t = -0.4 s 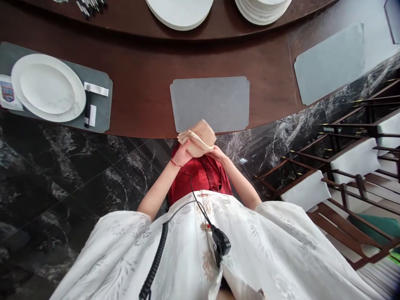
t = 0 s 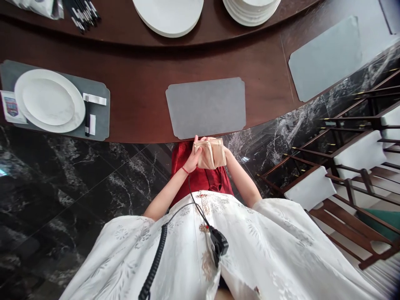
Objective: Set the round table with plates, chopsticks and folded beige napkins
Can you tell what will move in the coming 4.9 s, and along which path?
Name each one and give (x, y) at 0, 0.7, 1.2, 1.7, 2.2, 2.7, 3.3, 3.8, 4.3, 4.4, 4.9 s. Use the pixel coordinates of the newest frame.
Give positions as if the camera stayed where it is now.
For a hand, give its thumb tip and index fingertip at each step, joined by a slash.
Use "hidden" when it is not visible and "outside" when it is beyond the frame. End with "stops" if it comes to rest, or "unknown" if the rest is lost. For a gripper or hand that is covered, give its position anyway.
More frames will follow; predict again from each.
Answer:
beige cloth napkin: (211, 153) (197, 125) (196, 123) (199, 125) (208, 117) (84, 100) (23, 131) (28, 118) (45, 92) stops
large white plate: (253, 2) (253, 2) (253, 2) (253, 2) (253, 2) (253, 2) (253, 2) (253, 2) outside outside outside
left hand: (202, 146)/(198, 135) (189, 123)/(186, 120) (196, 129)/(193, 134) (195, 124)/(198, 126) (198, 125)/(200, 120) (130, 117)/(122, 117) (79, 132)/(74, 135) (81, 126)/(76, 129) (145, 121)/(129, 123) (159, 104)/(150, 105) (179, 51)/(181, 55)
right hand: (204, 139)/(204, 141) (202, 131)/(203, 127) (198, 135)/(193, 134) (200, 137)/(194, 137) (204, 130)/(206, 127) (137, 120)/(139, 119) (96, 131)/(94, 131) (167, 43)/(168, 40) unknown

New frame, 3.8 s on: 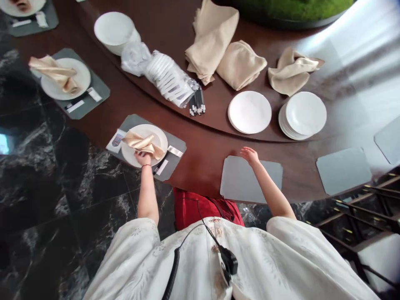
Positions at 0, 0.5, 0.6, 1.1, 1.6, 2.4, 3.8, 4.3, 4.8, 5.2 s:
beige cloth napkin: (143, 145) (113, 130) stops
large white plate: (306, 113) (303, 110) (302, 110) (291, 154) (253, 181) (243, 175) stops
wet wipe packet with purple logo: hidden hidden hidden hidden hidden hidden hidden (191, 97) (219, 152) (211, 181)
gray placemat: (251, 180) (251, 180) (251, 180) (251, 180) (251, 180) (246, 179) (235, 174) stops
left hand: (151, 150)/(144, 147) (197, 180)/(187, 175) (214, 176)/(207, 171) (249, 163)/(245, 159) (226, 178)/(224, 176) (218, 172)/(212, 168) (182, 98)/(179, 96) (198, 96)/(196, 100) (215, 159)/(211, 159) (213, 190)/(212, 191)

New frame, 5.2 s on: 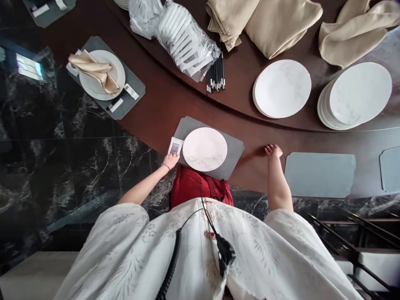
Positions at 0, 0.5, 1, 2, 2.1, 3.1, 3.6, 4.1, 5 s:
large white plate: (205, 149) (205, 149) (203, 145) (181, 134) stops
wet wipe packet with purple logo: (175, 148) (176, 144) (155, 122) stops
white chopstick rest: hidden hidden hidden hidden hidden hidden hidden (196, 81) (208, 152)
pair of black chopsticks: hidden hidden hidden hidden (229, 73) (231, 76) (235, 78) (226, 147) (209, 171)
left hand: (176, 157)/(177, 159) (182, 158)/(179, 154) (181, 154)/(184, 144) (157, 23)/(155, 22) (160, 22)/(157, 22) unknown
right hand: (274, 146)/(275, 145) (241, 134)/(242, 135) (221, 156)/(219, 162) (229, 81)/(229, 82) (229, 83)/(230, 84) (228, 88)/(230, 89) (233, 90)/(232, 92) (217, 146)/(217, 149) (201, 170)/(201, 172)

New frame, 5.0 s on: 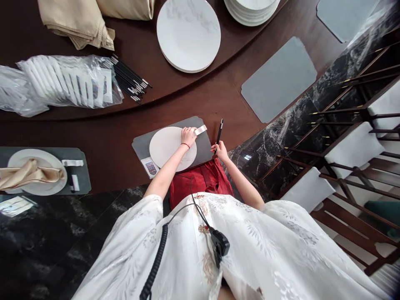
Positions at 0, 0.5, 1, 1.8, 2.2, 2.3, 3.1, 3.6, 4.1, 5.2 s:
white chopstick rest: (200, 130) (201, 129) (204, 125) (200, 123) (199, 124) (200, 124) (192, 123) stops
pair of black chopsticks: (219, 136) (209, 130) (201, 121) (196, 122) (194, 120) (194, 121) (189, 122) (184, 152) (198, 161) (187, 148)
left hand: (198, 136)/(196, 128) (201, 137)/(199, 127) (166, 169)/(166, 172) (173, 167)/(174, 169) (173, 167)/(174, 171) (174, 167)/(175, 170) (180, 167)/(183, 172) (182, 150)/(186, 149) (199, 160)/(203, 157) (187, 146)/(182, 142)
right hand: (214, 143)/(216, 144) (208, 138)/(211, 139) (201, 133)/(207, 130) (206, 128)/(205, 125) (203, 123)/(202, 121) (202, 123)/(201, 121) (195, 129)/(196, 130) (195, 158)/(193, 156) (202, 158)/(198, 158) (193, 159)/(195, 158)

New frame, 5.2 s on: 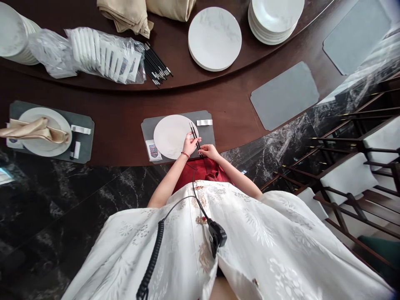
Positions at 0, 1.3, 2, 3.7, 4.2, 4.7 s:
pair of black chopsticks: (196, 139) (197, 133) (197, 132) hidden hidden (169, 153)
small white plate: (9, 29) hidden hidden outside (63, 88) (138, 133)
left hand: (198, 137)/(194, 132) (193, 122)/(196, 116) (193, 121)/(198, 115) (15, 56)/(6, 50) (99, 124)/(99, 125) (143, 145)/(141, 142)
right hand: (198, 151)/(198, 151) (200, 141)/(200, 136) (199, 141)/(200, 136) (63, 20)/(67, 24) (78, 20)/(80, 25) (187, 141)/(186, 141)

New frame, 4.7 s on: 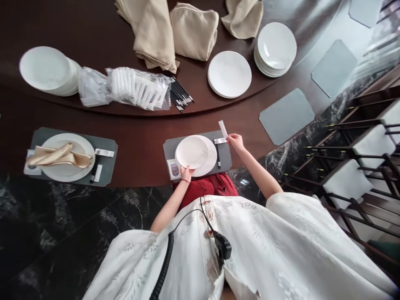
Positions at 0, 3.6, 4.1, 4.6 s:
small white plate: (192, 152) (199, 180) stops
slim white packet: (223, 129) (227, 179) stops
beige cloth napkin: (194, 31) outside outside outside
left hand: (190, 165)/(187, 164) (313, 246)/(306, 223) unknown

